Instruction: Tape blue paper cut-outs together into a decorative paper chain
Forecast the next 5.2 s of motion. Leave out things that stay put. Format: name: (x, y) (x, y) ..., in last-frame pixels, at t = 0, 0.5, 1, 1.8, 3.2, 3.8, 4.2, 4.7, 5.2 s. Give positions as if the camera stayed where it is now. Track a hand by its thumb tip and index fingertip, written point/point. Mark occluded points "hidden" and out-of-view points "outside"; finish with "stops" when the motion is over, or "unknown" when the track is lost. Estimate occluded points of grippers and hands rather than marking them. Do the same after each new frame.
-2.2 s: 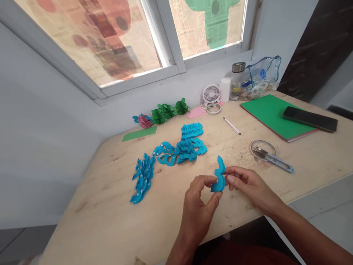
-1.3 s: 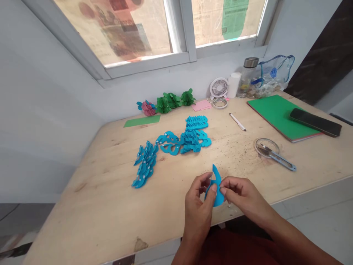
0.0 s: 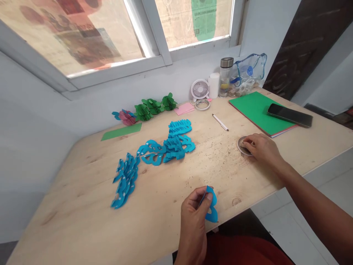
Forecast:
left hand: (213, 193)/(212, 192) (213, 195)/(213, 194) (216, 195)/(216, 192) (214, 193)/(212, 195) (217, 201)/(215, 192) (214, 203)/(214, 194) (209, 201)/(214, 195) (208, 197)/(212, 195) (207, 199)/(212, 193)
right hand: (245, 142)/(245, 146) (246, 141)/(247, 145) (235, 159)/(237, 163) (214, 192)/(213, 197) (216, 189)/(211, 192) (212, 193)/(206, 197) stops

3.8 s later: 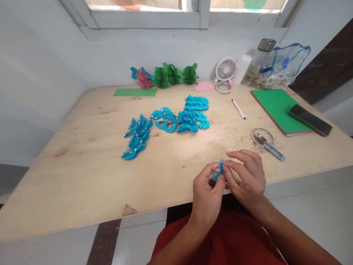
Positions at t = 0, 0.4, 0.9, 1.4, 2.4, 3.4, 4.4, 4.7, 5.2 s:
left hand: (228, 173)/(228, 167) (224, 171)/(228, 167) (223, 168)/(224, 168) (222, 169)/(225, 166) (222, 168)/(227, 168) (224, 169)/(227, 170) (222, 166)/(224, 166) (225, 169)/(226, 170) (227, 172)/(227, 179)
right hand: (227, 165)/(224, 166) (226, 164)/(223, 166) (228, 164)/(223, 165) (227, 165)/(221, 165) (230, 164)/(227, 166) (228, 167)/(225, 170) (231, 168)/(228, 168) (225, 166)/(227, 169) (232, 162)/(231, 168)

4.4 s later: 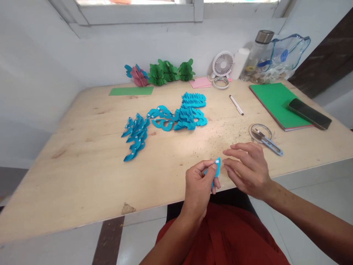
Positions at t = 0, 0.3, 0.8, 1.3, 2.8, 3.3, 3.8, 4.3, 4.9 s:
blue paper cut-out: (216, 170) (217, 170) (222, 171) (220, 170) (214, 165) (211, 167) (207, 160) stops
left hand: (219, 163)/(221, 163) (222, 166)/(223, 167) (223, 169)/(224, 176) (224, 168)/(222, 175) (216, 162)/(212, 164) (214, 165)/(215, 166) (209, 161)/(212, 160) stops
right hand: (228, 165)/(224, 165) (222, 163)/(224, 166) (229, 158)/(228, 164) (263, 131)/(260, 132) (217, 162)/(219, 165) (212, 158)/(214, 159) (212, 160)/(213, 162) stops

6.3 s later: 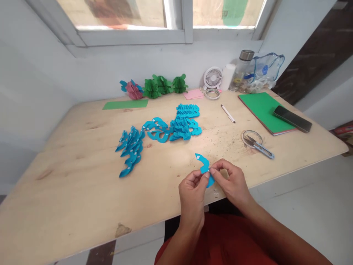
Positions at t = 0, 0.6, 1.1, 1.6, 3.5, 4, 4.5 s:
blue paper cut-out: (205, 169) (210, 169) (213, 159) (209, 150) (224, 141) stops
blue-handled thread snips: (259, 148) (256, 147) (267, 140) (289, 142) (278, 161) (288, 176) (273, 169)
thin roll of white tape: (253, 138) (253, 138) (253, 138) (253, 138) (248, 173) (255, 189) (250, 180)
left hand: (211, 173)/(209, 173) (218, 173)/(215, 176) (219, 166)/(214, 160) (215, 151)/(219, 147) (261, 179)/(255, 185) unknown
right hand: (211, 170)/(212, 175) (257, 149)/(257, 145) (270, 143)/(265, 142) (288, 142)/(283, 143) (265, 159)/(254, 160) (270, 175)/(259, 184) (268, 168)/(250, 172)

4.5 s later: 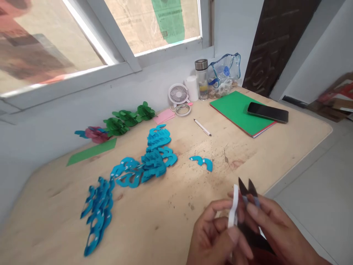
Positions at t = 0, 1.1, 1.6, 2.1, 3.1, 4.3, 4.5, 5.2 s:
blue-handled thread snips: (252, 202) (236, 225) (235, 228) (232, 229) (233, 235) (233, 229) stops
thin roll of white tape: (233, 217) (219, 233) (218, 234) (219, 234) (218, 235) (210, 232) stops
left hand: (236, 227)/(236, 210) outside/(222, 240) (214, 260)/(216, 239) (213, 257)/(215, 238) (218, 257)/(217, 240) (205, 258)/(205, 237) stops
right hand: (246, 201)/(231, 205) (236, 226)/(226, 238) (233, 229)/(229, 242) (230, 235)/(218, 236) (232, 243)/(217, 239) (230, 238)/(217, 232) (229, 243)/(216, 237) (227, 238)/(222, 245)

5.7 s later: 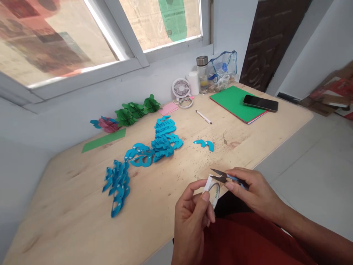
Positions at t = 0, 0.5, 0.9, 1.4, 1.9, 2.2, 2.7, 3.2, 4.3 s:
right hand: (225, 182)/(221, 185) (223, 188)/(218, 189) (221, 188)/(217, 190) (223, 190)/(219, 188) (224, 189)/(219, 184) (224, 188)/(219, 185) (224, 186)/(219, 186) (224, 184)/(219, 188) (226, 180)/(224, 184)

